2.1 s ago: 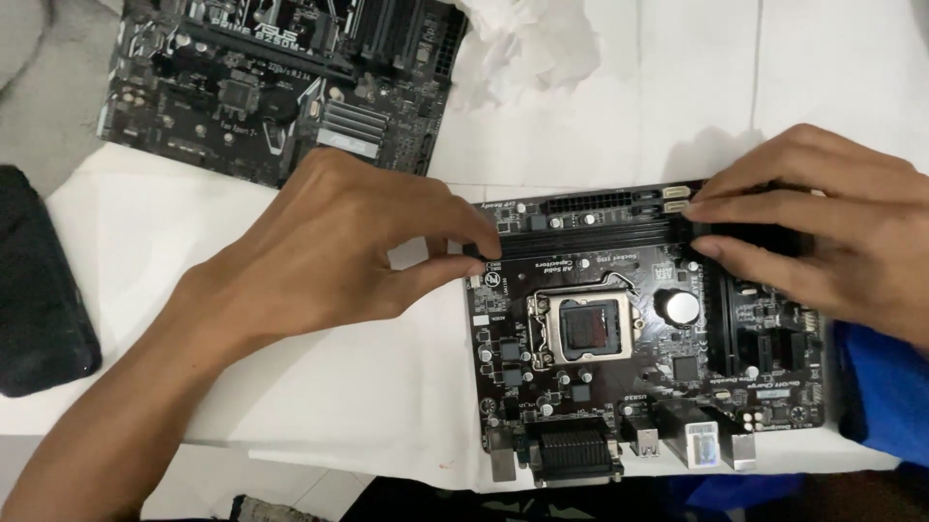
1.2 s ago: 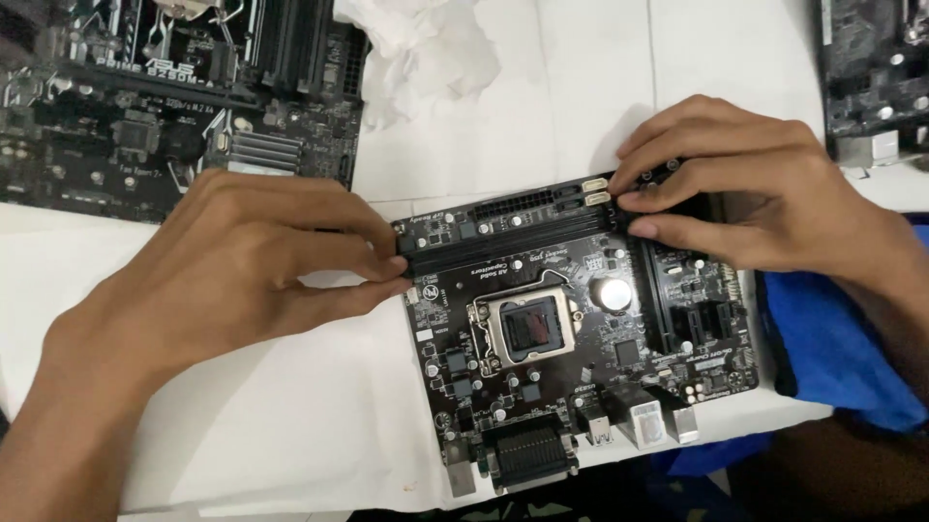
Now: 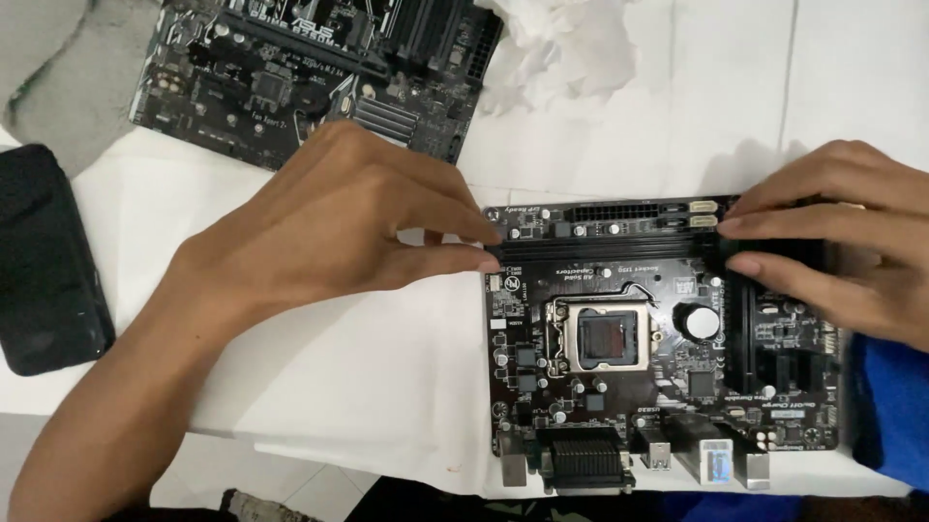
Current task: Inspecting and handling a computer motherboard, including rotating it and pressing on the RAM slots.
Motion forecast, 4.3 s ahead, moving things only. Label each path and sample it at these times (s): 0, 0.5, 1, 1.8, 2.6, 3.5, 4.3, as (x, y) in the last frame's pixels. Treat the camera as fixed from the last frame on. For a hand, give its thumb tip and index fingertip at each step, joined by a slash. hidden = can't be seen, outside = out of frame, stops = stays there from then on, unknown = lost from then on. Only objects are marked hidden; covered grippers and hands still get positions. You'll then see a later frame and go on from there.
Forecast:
left hand: (499, 267)/(492, 248) (488, 260)/(467, 255) (491, 273)/(479, 258) (499, 293)/(496, 256) (496, 283)/(478, 263) (493, 282)/(500, 273) (490, 287)/(514, 252)
right hand: (735, 274)/(722, 233) (748, 259)/(748, 241) (751, 260)/(753, 229) (747, 274)/(745, 233) (736, 281)/(751, 260) (734, 277)/(739, 250) (744, 277)/(748, 227)

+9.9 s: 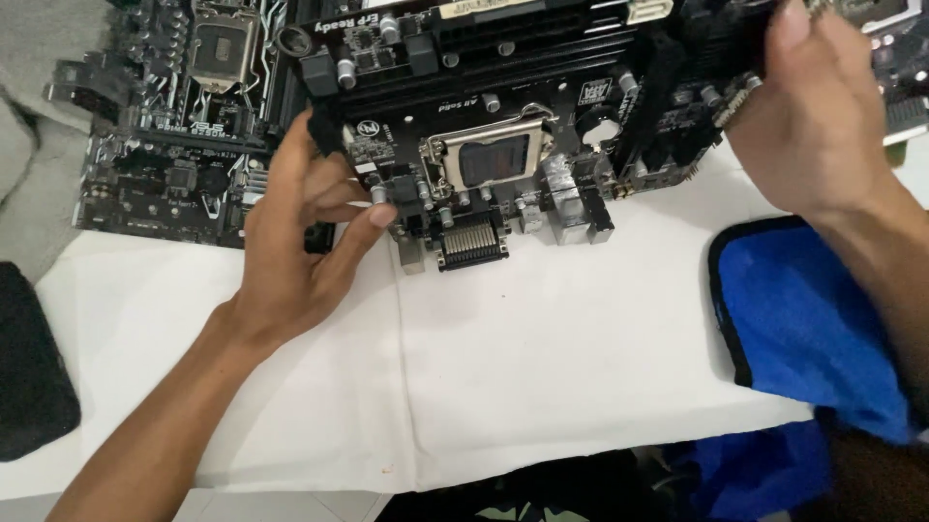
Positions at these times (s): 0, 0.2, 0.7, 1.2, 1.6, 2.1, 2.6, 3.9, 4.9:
black Gigabyte Socket 1150 motherboard: (540, 123) (541, 120) (559, 156) (550, 162) (567, 164) (587, 174) (586, 190) (567, 208) (607, 166)
left hand: (386, 203)/(317, 101) (390, 203)/(326, 92) (387, 211)/(371, 127) (386, 211)/(360, 191) (405, 234)/(425, 190) (421, 266)/(423, 257) (389, 236)/(358, 286) (392, 256)/(399, 174) (342, 142)/(355, 117)
right hand: (779, 11)/(780, 78) outside (702, 25)/(691, 16) (680, 55)/(688, 45) (708, 47)/(713, 24) (747, 48)/outside (752, 64)/(724, 7) (740, 92)/(718, 60) (828, 81)/outside

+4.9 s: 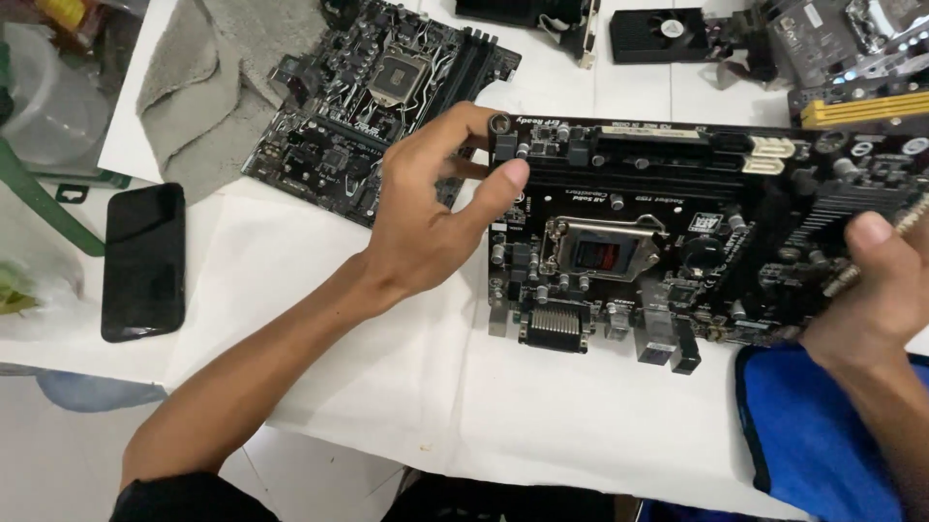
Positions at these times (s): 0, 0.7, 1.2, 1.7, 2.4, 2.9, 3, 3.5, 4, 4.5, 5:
black Gigabyte Socket 1150 motherboard: (682, 235) (665, 256) (673, 260) (682, 269) (686, 265) (681, 264) (679, 263) (677, 261) (673, 256) (683, 263) (676, 245)
left hand: (517, 162)/(515, 150) (516, 184)/(489, 192) (585, 228)/(523, 169) (621, 224)/(540, 188) (504, 219)/(500, 169) (544, 202)/(540, 170) (543, 201)/(536, 178) (583, 225)/(553, 175) (622, 218)/(570, 155) (607, 264)/(593, 186) (494, 270)/(506, 151)
right hand: (863, 221)/(870, 157) (866, 296)/(860, 292) (838, 256)/(848, 211) (824, 249)/(828, 267) (826, 242)/(830, 257) (836, 253)/(850, 206) (834, 251)/(843, 211) (845, 254)/(831, 240) (835, 253)/(845, 206) (819, 242)/(828, 215) (870, 213)/(857, 180)

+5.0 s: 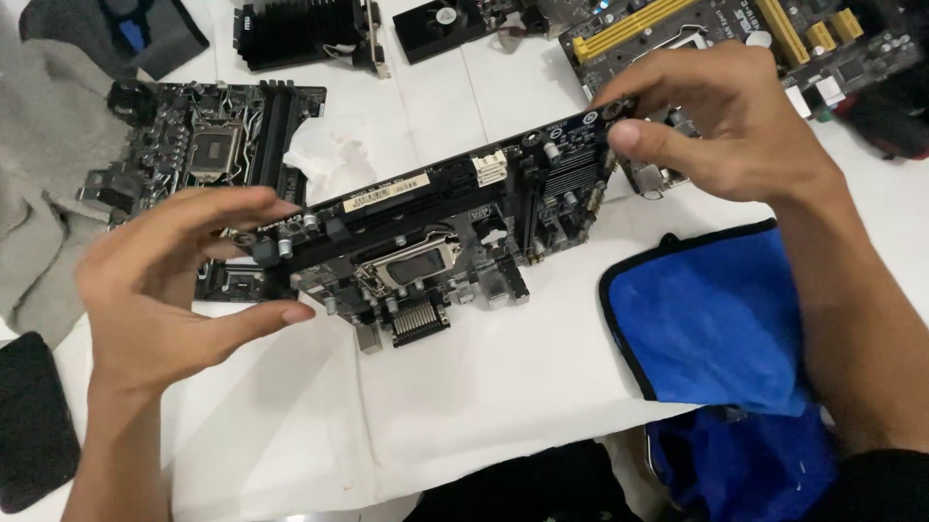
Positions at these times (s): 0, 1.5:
black Gigabyte Socket 1150 motherboard: (462, 225) (423, 163)
left hand: (310, 310)/(265, 202) (291, 223)/(227, 140)
right hand: (611, 134)/(596, 108) (578, 169)/(559, 18)

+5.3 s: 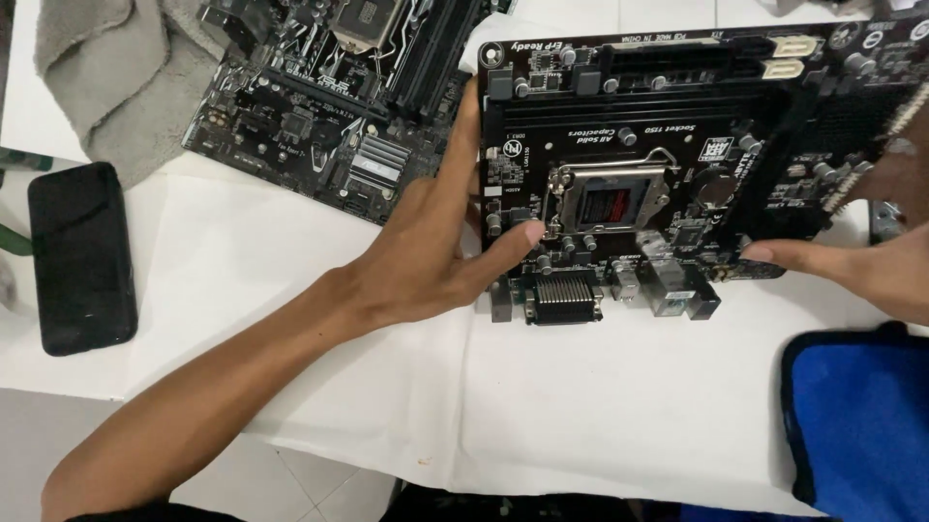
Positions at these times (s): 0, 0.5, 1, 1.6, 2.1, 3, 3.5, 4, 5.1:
black Gigabyte Socket 1150 motherboard: (682, 167) (673, 172) (672, 180) (659, 181) (682, 182) (688, 182) (683, 184) (708, 200) (708, 205)
left hand: (539, 236)/(468, 84) (578, 247)/(454, 82) (565, 274)/(466, 84) (597, 262)/(441, 101) (484, 211)/(491, 146) (480, 194)/(499, 147) (483, 196)/(497, 145) (485, 202)/(495, 142) (541, 247)/(498, 142)
right hand: (877, 200)/(781, 237) (840, 249)/(762, 229) (908, 198)/(762, 242) outside/(757, 263) outside/(790, 264) outside/(783, 253) outside/(784, 258) (758, 272)/outside (834, 217)/outside

